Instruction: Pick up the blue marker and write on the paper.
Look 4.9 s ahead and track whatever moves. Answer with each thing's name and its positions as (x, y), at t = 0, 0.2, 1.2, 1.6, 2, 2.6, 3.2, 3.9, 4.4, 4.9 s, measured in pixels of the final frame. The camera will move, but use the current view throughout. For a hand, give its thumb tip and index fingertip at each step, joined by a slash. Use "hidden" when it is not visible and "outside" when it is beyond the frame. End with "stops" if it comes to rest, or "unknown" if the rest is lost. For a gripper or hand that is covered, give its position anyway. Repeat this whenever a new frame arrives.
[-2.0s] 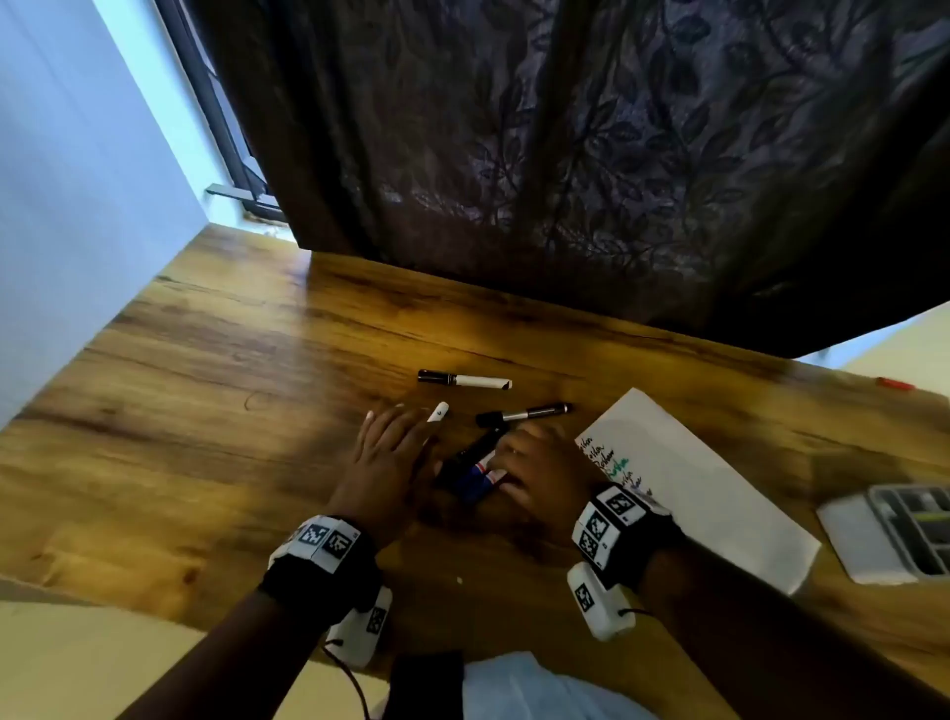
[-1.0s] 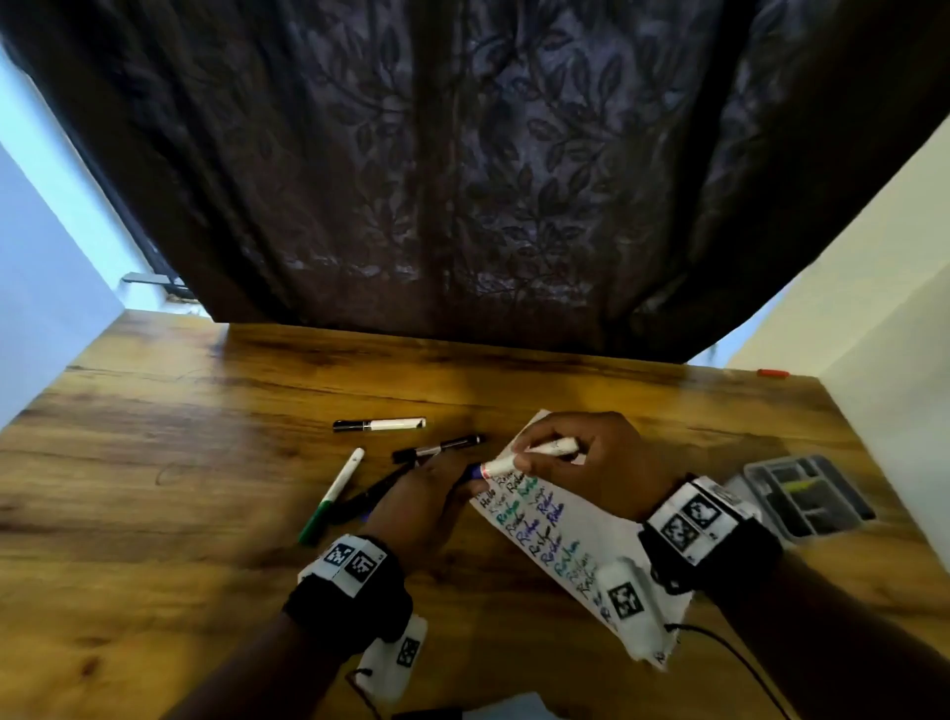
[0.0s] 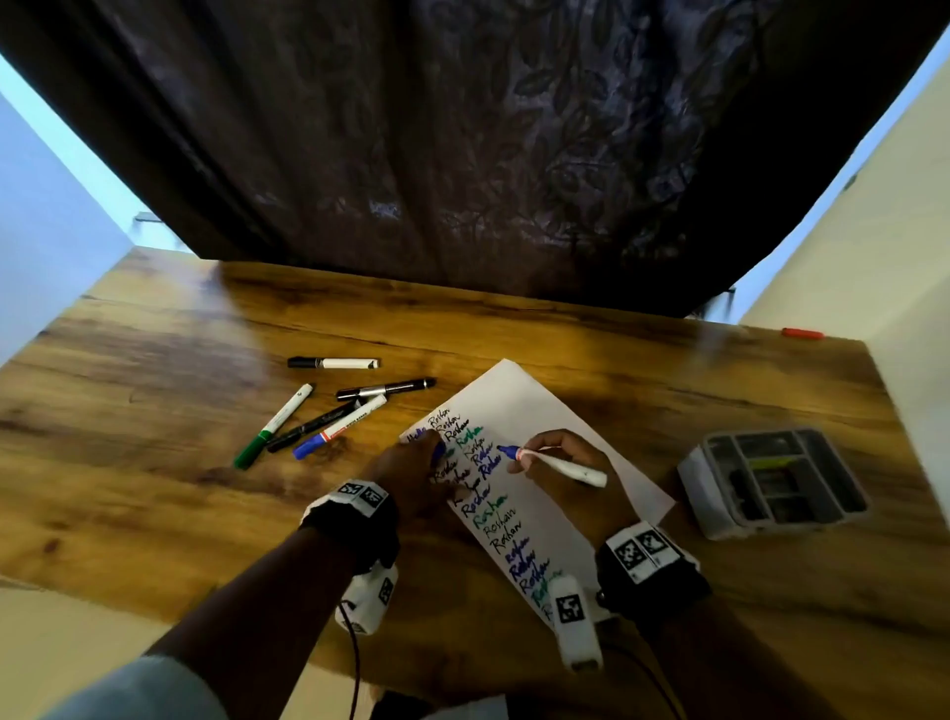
white marker with blue cap: (555, 465) (546, 472) (536, 477) (544, 478) (544, 476) (548, 477) (550, 475) (560, 462) (507, 406) (457, 408)
left hand: (468, 490)/(444, 452) (470, 489)/(442, 451) (468, 491)/(440, 446) (469, 490)/(442, 445) (469, 489)/(440, 446) (471, 488)/(442, 447) (470, 490)/(441, 447) (472, 492)/(445, 448) (442, 432)/(446, 430) (445, 449)/(448, 445)
right hand: (525, 460)/(528, 455) (512, 477)/(519, 468) (508, 488)/(517, 478) (514, 486)/(526, 480) (515, 487)/(524, 478) (518, 486)/(528, 476) (522, 482)/(532, 474) (529, 466)/(544, 458) (513, 412)/(502, 413) (461, 418)/(452, 415)

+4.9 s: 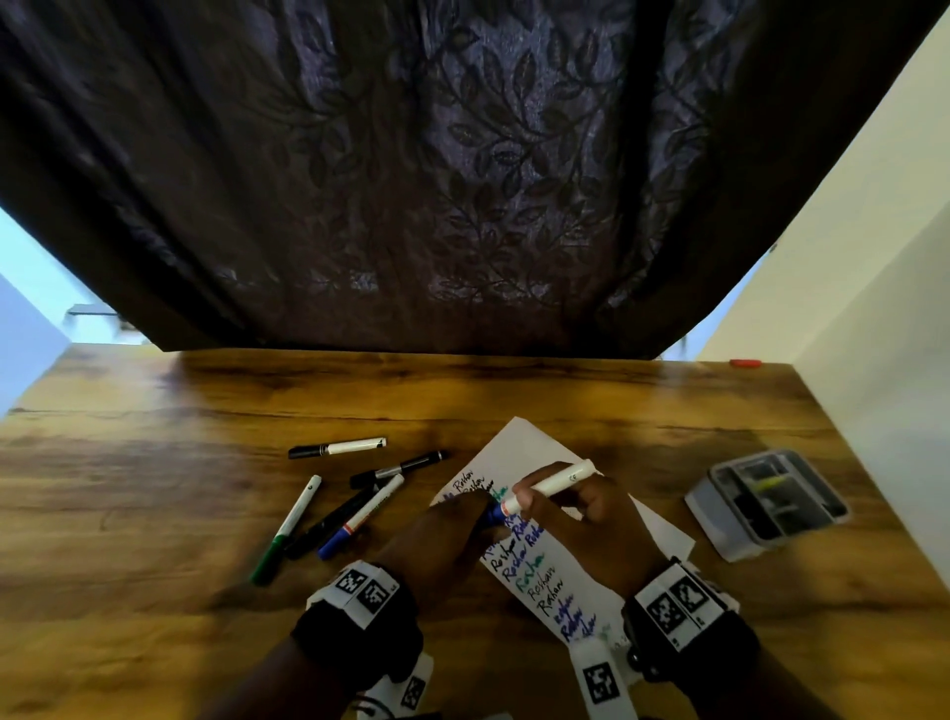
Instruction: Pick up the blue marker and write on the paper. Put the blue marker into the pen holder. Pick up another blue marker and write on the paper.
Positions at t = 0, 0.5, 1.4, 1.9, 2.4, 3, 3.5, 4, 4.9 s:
white marker with blue cap: (540, 490) (572, 449) (840, 451) (807, 446) (797, 450) (789, 449) stops
white marker with blue cap and red label: (362, 515) (362, 515) (362, 515) (362, 515) (362, 515) (362, 515) (360, 520) (370, 525) (619, 483)
left hand: (506, 526)/(502, 520) (556, 493)/(544, 481) (687, 501)/(676, 463) (674, 490)/(660, 467) (665, 489)/(655, 469) (456, 502)/(455, 480) (283, 575)/(290, 549) (312, 544)/(313, 521) (581, 493)/(595, 506)
right hand: (526, 495)/(517, 493) (550, 457)/(544, 459) (836, 452)/(840, 460) (801, 442)/(802, 458) (816, 452)/(817, 460) (563, 427)/(562, 420) (358, 524)/(345, 511) (365, 542)/(377, 530) (594, 447)/(575, 490)

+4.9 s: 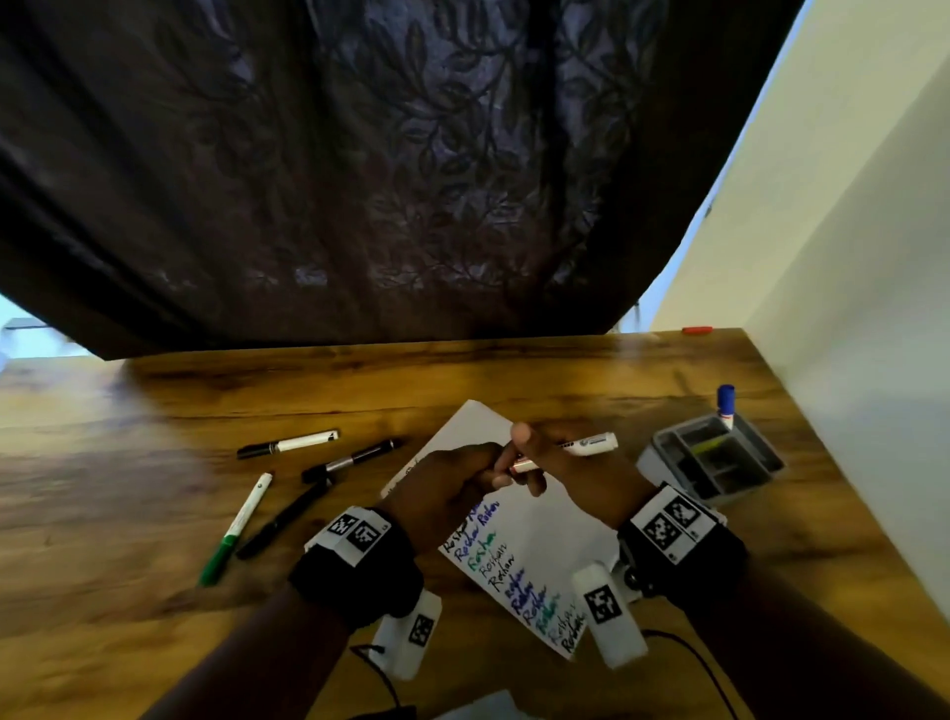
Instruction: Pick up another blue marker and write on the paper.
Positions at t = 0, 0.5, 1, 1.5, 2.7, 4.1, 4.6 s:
white marker with blue cap and red label: (552, 456) (696, 391) (555, 482) (543, 506) (538, 515) (541, 506) (539, 499)
left hand: (510, 469)/(523, 480) (422, 461)/(435, 461) (475, 548)/(471, 492) (484, 551)/(461, 484) stops
right hand: (515, 422)/(502, 466) (670, 353)/(645, 384) (538, 476)/(524, 470) (525, 515)/(527, 507) (525, 523)/(529, 518) (529, 514)/(533, 510) (529, 505)/(529, 497)

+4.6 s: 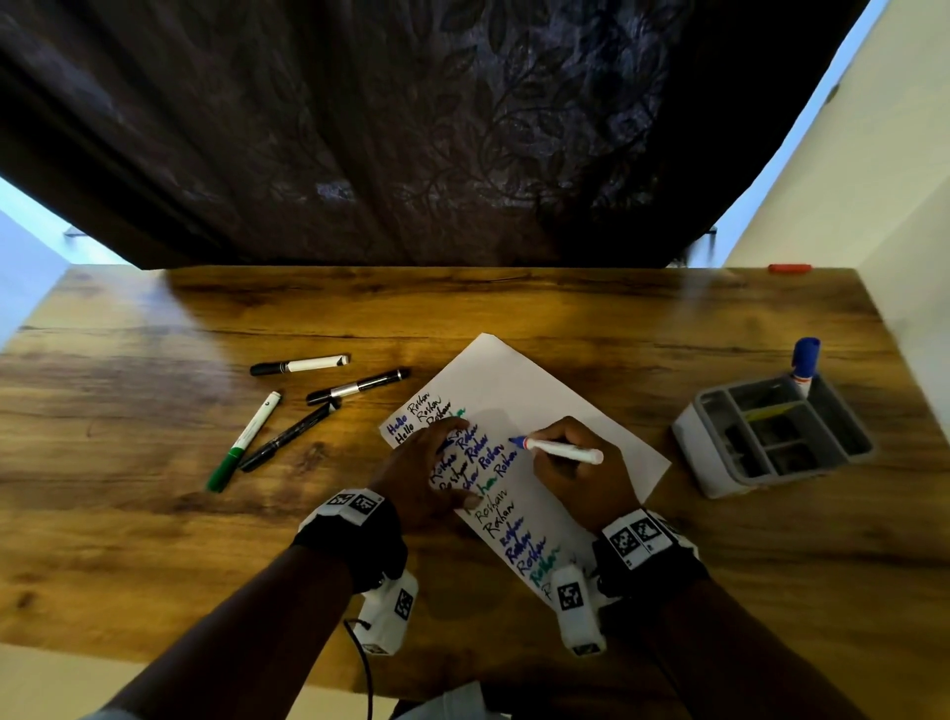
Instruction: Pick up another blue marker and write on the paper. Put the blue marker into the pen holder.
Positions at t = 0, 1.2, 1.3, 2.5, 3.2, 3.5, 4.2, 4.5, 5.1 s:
white marker with blue cap and red label: (557, 448) (492, 394) (484, 395) (502, 383) (818, 366) (903, 349) (828, 378) stops
left hand: (481, 498)/(466, 424) (429, 428)/(441, 421) (430, 430)/(438, 422) (454, 396)/(472, 386) (648, 394)/(653, 376) (666, 395)/(671, 384) (673, 393)/(681, 387) (656, 392)/(662, 386) (362, 398)/(370, 390)
right hand: (534, 455)/(535, 447) (483, 396)/(468, 392) (472, 396)/(461, 393) (542, 383)/(558, 350) (827, 352)/(826, 367) (905, 342)/(919, 340) (833, 383)/(835, 379) (844, 365)/(871, 346) (441, 369)/(438, 355)

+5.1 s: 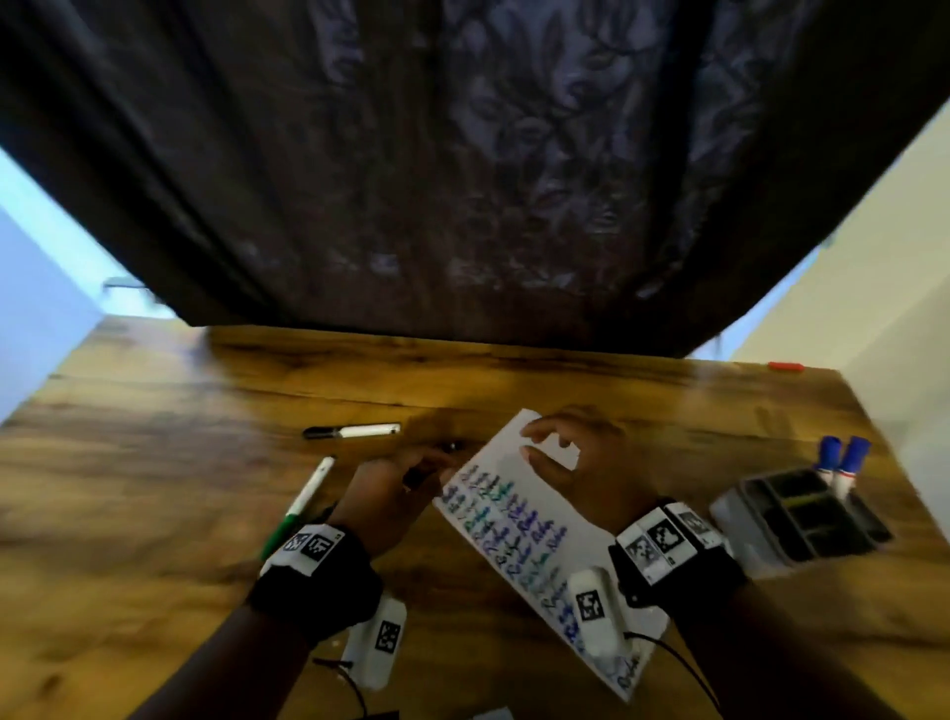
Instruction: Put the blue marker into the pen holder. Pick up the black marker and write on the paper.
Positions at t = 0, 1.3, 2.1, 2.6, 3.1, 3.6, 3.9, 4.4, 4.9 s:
all-black marker: hidden (479, 475) (635, 494) (689, 484) (590, 548) (591, 554) (593, 558) (589, 555) (597, 549)
left hand: (446, 473)/(456, 466) (418, 491)/(430, 468) (585, 504)/(585, 513) (535, 491)/(512, 493) (543, 569)/(515, 508) stops
right hand: (527, 450)/(523, 437) (465, 479)/(463, 470) (623, 458)/(609, 514) (684, 450)/(670, 474) (585, 557)/(587, 538) (584, 566)/(589, 550) (584, 568)/(594, 555) (582, 568)/(594, 556) (587, 550)/(587, 535)

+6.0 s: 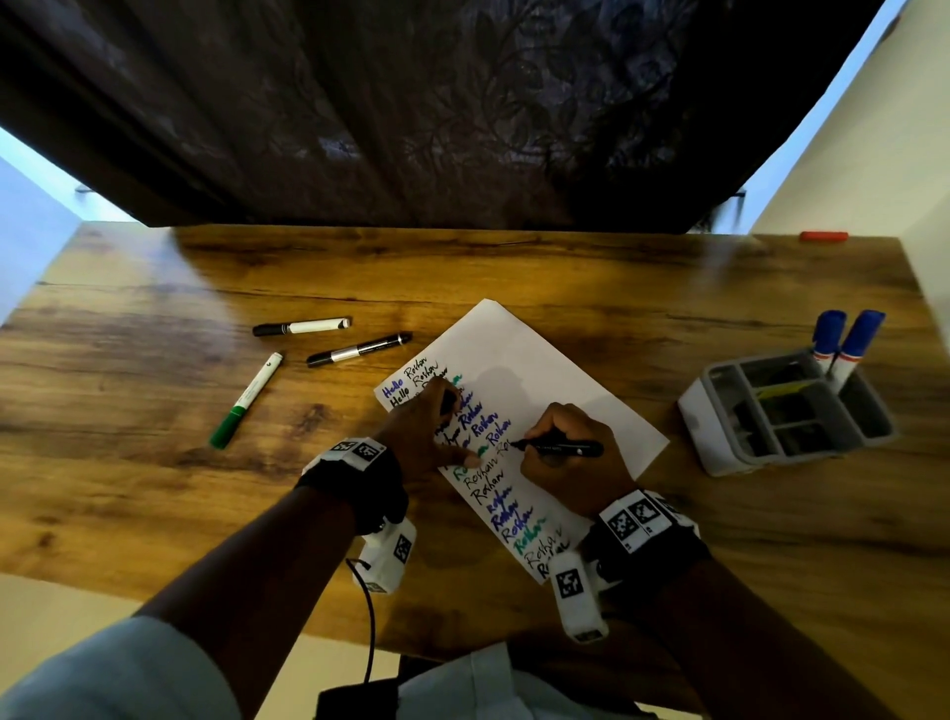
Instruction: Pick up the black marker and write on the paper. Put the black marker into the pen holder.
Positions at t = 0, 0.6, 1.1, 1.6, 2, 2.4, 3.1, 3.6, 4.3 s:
all-black marker: (558, 445) (560, 441) (560, 438) (570, 427) (572, 420) (538, 374) (440, 380) (468, 364) (686, 357)
left hand: (480, 456)/(455, 397) (481, 458)/(456, 399) (480, 457)/(456, 398) (480, 460)/(456, 400) (473, 426)/(456, 402) (438, 387)/(446, 394) (383, 402)/(413, 415) (401, 392)/(448, 393) (691, 341)/(689, 333)
right hand: (527, 451)/(537, 439) (530, 448)/(541, 435) (530, 445)/(539, 432) (539, 424)/(550, 419) (541, 414)/(548, 411) (508, 377)/(509, 372) (408, 377)/(424, 377) (416, 342)/(428, 374) (850, 371)/(854, 348)

